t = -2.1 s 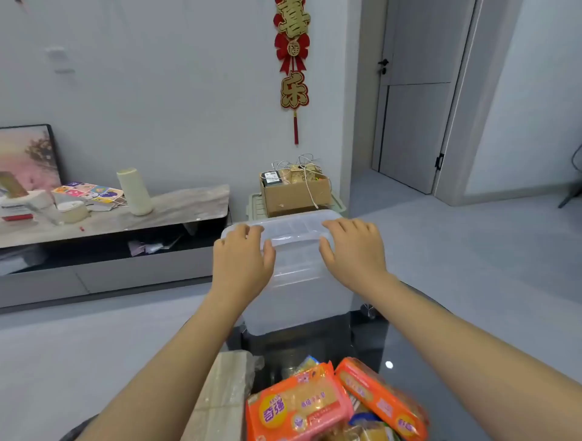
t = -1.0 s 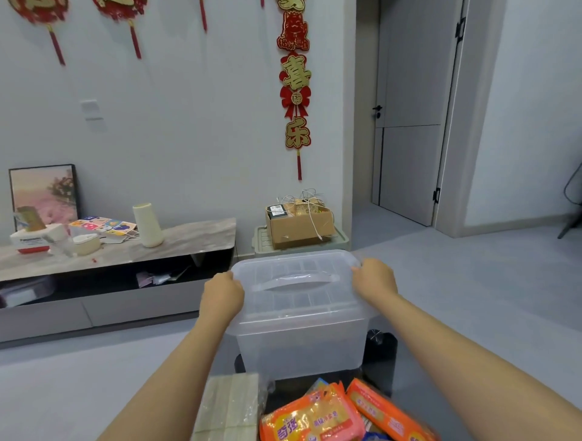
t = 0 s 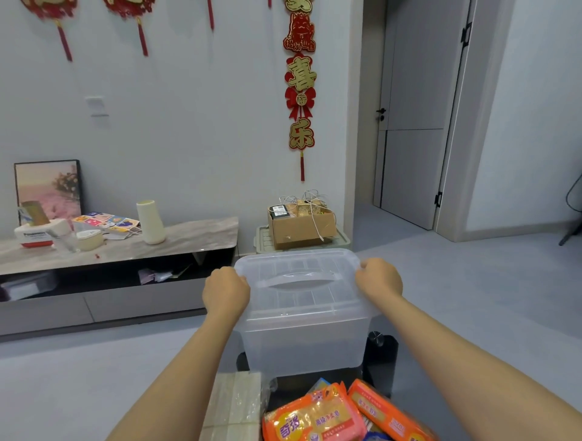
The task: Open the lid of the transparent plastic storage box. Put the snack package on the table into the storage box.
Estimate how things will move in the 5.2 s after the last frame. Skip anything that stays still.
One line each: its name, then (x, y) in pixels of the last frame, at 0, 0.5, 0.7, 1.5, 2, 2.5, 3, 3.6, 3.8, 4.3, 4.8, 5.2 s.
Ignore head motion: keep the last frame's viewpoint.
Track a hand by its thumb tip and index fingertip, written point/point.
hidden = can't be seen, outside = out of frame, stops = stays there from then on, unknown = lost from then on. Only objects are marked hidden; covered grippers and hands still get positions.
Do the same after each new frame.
clear plastic box lid: (302, 284) (336, 262) (428, 292) (479, 398) (454, 392) (443, 385) stops
orange and pink packet: (312, 417) (312, 417) (312, 417) (312, 417) (312, 417) (312, 417) (312, 417) (320, 426) (312, 417) (309, 347) (306, 271) (321, 283)
orange packet: (389, 414) (389, 414) (389, 414) (389, 414) (389, 414) (389, 414) (389, 414) (393, 417) (388, 411) (366, 332) (334, 259) (333, 296)
left hand: (238, 276)/(235, 287) (263, 250)/(257, 242) (352, 263)/(342, 255) (467, 378)/(420, 328) (442, 382)/(416, 344) (399, 319)/(405, 305) (311, 304)/(303, 318) outside/(326, 380) (331, 429)/(318, 388) (331, 326)/(316, 320) (299, 243)/(311, 254) (327, 273)/(321, 274)
right hand: (370, 273)/(362, 283) (415, 249)/(409, 253) (529, 301)/(516, 293) (549, 436)/outside (505, 421)/(540, 405) (436, 348)/(442, 314) (330, 307)/(326, 304) (342, 397)/(347, 373) (367, 420)/(350, 367) (347, 308)/(347, 298) (311, 233)/(316, 232) (327, 265)/(321, 270)

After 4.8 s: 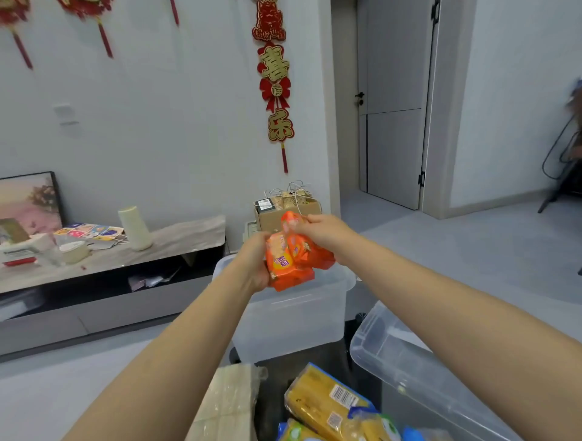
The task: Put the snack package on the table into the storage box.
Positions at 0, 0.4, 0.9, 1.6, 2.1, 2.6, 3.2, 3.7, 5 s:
orange and pink packet: (286, 262) (304, 269) (313, 279) (295, 301) (301, 300) (325, 296) (324, 309) stops
orange packet: (311, 247) (317, 284) (321, 312) (325, 326) stops
yellow packet with blue trim: (371, 429) (371, 429) (371, 429) (371, 429) (371, 429) (371, 429) (371, 429) outside outside
blue and tan packet: (426, 435) (426, 435) (426, 435) (426, 435) (426, 435) (426, 435) (426, 435) (426, 435) outside
left hand: (276, 235)/(289, 245) (308, 261)/(304, 263) (306, 291)/(303, 294) (287, 289)/(289, 293) (293, 300)/(288, 305) (311, 297)/(313, 307) (303, 305)/(316, 302) outside (404, 425)/(352, 381)
right hand: (286, 225)/(292, 223) (307, 254)/(303, 259) (309, 259)/(308, 273) (293, 256)/(305, 280) (303, 241)/(307, 267) (326, 247)/(315, 248) (329, 316)/(314, 299) outside/(377, 433) (411, 440)/(403, 439)

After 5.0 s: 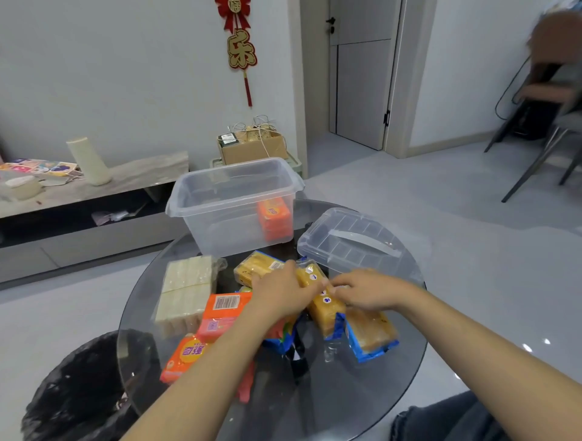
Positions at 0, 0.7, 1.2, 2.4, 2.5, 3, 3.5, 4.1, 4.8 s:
yellow packet with blue trim: (321, 298) (302, 267) (287, 258) (241, 197) (233, 180) (238, 223) (250, 234) stops
blue and tan packet: (367, 327) (353, 320) (332, 251) (238, 169) (230, 155) (236, 206) (246, 212) stops
orange and pink packet with barcode: (227, 316) (227, 316) (227, 316) (227, 316) (227, 316) (227, 316) (227, 316) (227, 316) (251, 316)
left hand: (325, 276)/(293, 260) (307, 249)/(291, 212) (284, 247)/(286, 249) (236, 159)/(249, 160) (231, 148)/(241, 154) (231, 202)/(234, 213) (240, 214)/(238, 223) (230, 194)/(242, 195) (265, 329)/(270, 291)
right hand: (329, 285)/(326, 291) (334, 330)/(328, 286) (340, 242)/(323, 238) (245, 155)/(237, 155) (237, 143)/(230, 148) (244, 197)/(244, 199) (254, 194)/(256, 194) (256, 199)/(247, 195) (275, 290)/(269, 267)

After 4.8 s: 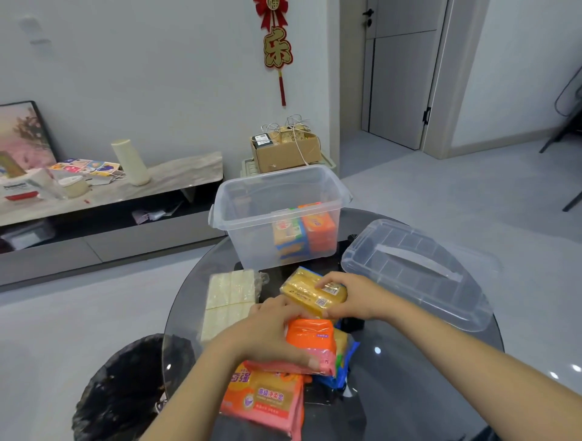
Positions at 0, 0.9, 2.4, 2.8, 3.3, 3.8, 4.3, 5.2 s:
yellow packet with barcode: (312, 291) (307, 317) (304, 267) (294, 235) (264, 179) (255, 223) (255, 229) (257, 237)
yellow, green and blue packet: (342, 358) (342, 358) (289, 298) (273, 263) (256, 202) (259, 247) (258, 252) (260, 257)
orange and pink packet with barcode: (300, 346) (248, 284) (232, 307) (232, 307) (232, 307) (232, 307) (232, 307) (239, 292)
left hand: (317, 364)/(319, 317) (265, 288)/(240, 279) (303, 265)/(270, 254) (282, 222)/(264, 218) (252, 170)/(255, 179) (260, 204)/(255, 210) (255, 206)/(254, 216) (248, 312)/(236, 280)
right hand: (322, 315)/(315, 287) (310, 338)/(313, 282) (284, 312)/(311, 250) (304, 226)/(293, 220) (263, 173)/(258, 182) (261, 214)/(263, 218) (271, 210)/(273, 220) (257, 374)/(259, 346)

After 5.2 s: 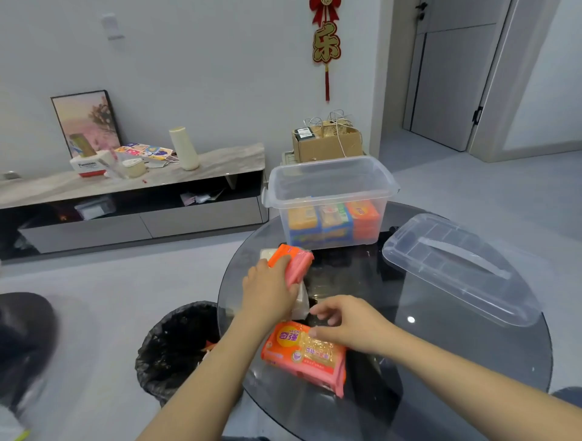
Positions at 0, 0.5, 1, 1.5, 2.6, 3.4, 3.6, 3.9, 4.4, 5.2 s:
orange and pink packet with barcode: (291, 264) (290, 280) (303, 276) (325, 196) (338, 203) stops
orange packet with yellow logo: (305, 355) (306, 353) (357, 327) (370, 207) (364, 195) (360, 203) stops
clear-wrapped pack of white bars: (289, 286) (289, 286) (289, 286) (289, 286) (289, 286) (289, 286) (289, 286) (289, 286) (284, 278) (312, 190)
left hand: (298, 282)/(287, 254) (301, 296)/(276, 259) (317, 287)/(296, 255) (339, 191)/(319, 175) (332, 199)/(330, 200) (332, 203)/(327, 204) (327, 186)/(330, 192) (320, 202)/(322, 194) (282, 284)/(271, 266) (317, 186)/(294, 169)
right hand: (307, 334)/(307, 312) (303, 371)/(309, 333) (353, 325)/(349, 302) (375, 198)/(373, 187) (373, 174)/(370, 181) (355, 195)/(355, 194) (356, 179)/(353, 179) (346, 201)/(336, 193) (289, 284)/(287, 269) (322, 192)/(323, 162)

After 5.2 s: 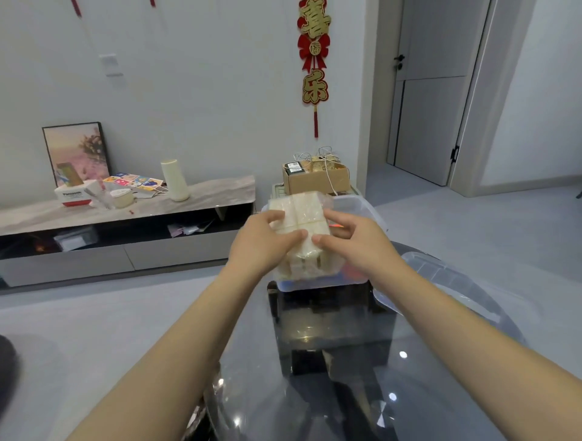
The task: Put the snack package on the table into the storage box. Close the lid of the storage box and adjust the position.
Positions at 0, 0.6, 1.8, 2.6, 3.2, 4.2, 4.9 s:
clear plastic box lid: (446, 291) (446, 291) (446, 291) (463, 303) (434, 216) (316, 217) (321, 216)
left hand: (308, 230)/(285, 211) (293, 216)/(285, 221) (375, 285)/(382, 276) (405, 290)/(393, 283) (365, 208)/(353, 191) (270, 224)/(255, 226) (272, 219)/(272, 220)
right hand: (313, 237)/(314, 206) (308, 230)/(307, 223) (399, 294)/(392, 284) (438, 324)/(435, 307) (416, 250)/(413, 231) (355, 210)/(357, 198) (365, 210)/(369, 214)

